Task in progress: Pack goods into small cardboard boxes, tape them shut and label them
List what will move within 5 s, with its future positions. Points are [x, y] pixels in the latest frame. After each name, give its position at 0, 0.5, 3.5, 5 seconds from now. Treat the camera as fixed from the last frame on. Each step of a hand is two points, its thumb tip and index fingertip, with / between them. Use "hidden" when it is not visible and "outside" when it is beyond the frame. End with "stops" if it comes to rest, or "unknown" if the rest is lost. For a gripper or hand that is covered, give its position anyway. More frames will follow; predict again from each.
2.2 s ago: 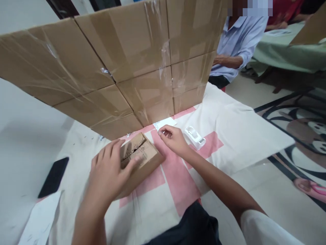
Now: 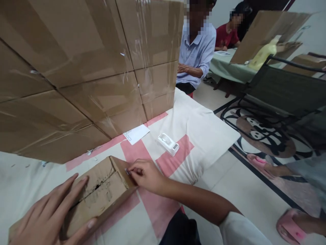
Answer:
small cardboard box with printed markings: [92, 199] [100, 194] hidden [182, 93]
small cardboard box with torn flap: hidden hidden [18, 107] [105, 200]
small white sticker label: [127, 171] [133, 181] hidden [183, 97]
left hand: [88, 210]/[85, 178] [90, 219]/[90, 187] outside unknown
right hand: [130, 174]/[126, 175] [135, 186]/[132, 189] outside [135, 239]/[115, 218]

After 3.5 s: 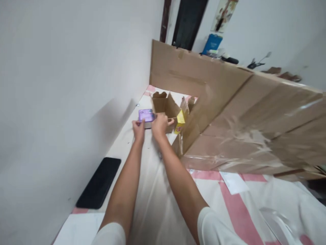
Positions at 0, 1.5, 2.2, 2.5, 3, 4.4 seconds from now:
small cardboard box with torn flap: [166, 109] outside outside outside outside outside
purple tissue pack: [146, 117] hidden outside outside outside hidden
right hand: [158, 120]/[155, 118] outside outside outside outside outside

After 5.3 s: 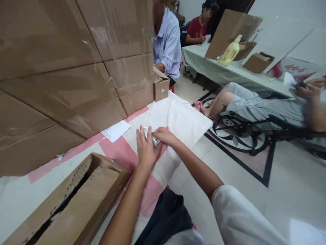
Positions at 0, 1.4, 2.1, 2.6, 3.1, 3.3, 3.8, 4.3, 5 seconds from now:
small cardboard box with torn flap: [71, 204] [71, 204] [71, 204] [71, 204] [63, 217] [65, 211] [72, 207] [70, 210] [81, 207]
strip of clear tape: hidden [158, 140] [151, 167] outside [37, 237] [63, 215] [73, 203] [70, 209] [64, 220]
left hand: [160, 142]/[149, 128] [160, 138]/[147, 126] [151, 180]/[152, 161] outside [24, 244]/outside [59, 216]/[52, 225] [73, 205]/[54, 199] [55, 206]/[45, 196] [72, 235]/[37, 204]
right hand: [151, 134]/[156, 139] [156, 139]/[163, 144] [149, 166]/[153, 166] outside [79, 204]/[69, 189] [80, 206]/[70, 191] [80, 205]/[71, 191] [82, 200]/[67, 187] [114, 130]/[117, 127]

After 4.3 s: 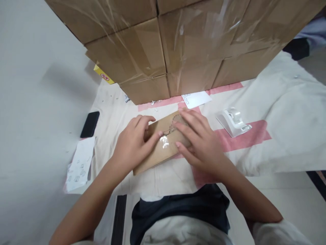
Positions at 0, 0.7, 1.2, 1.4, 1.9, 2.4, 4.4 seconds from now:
small cardboard box with torn flap: [162, 142] [163, 144] [161, 146] [165, 148] [153, 132] [138, 135] [138, 135]
white label sheet: [196, 99] [193, 98] [191, 100] [193, 93] [195, 102] [196, 111] [190, 118]
strip of clear tape: [164, 141] [137, 134] stops
left hand: [161, 133]/[155, 123] [160, 157]/[151, 125] [160, 157]/[149, 123] [159, 171]/[155, 131] [157, 136]/[157, 113] [190, 127]/[189, 115] unknown
right hand: [178, 141]/[172, 125] [200, 97]/[202, 96] [193, 102]/[198, 102] [198, 103]/[199, 105] [204, 104]/[202, 106] [197, 116]/[197, 123] [188, 134]/[185, 127]

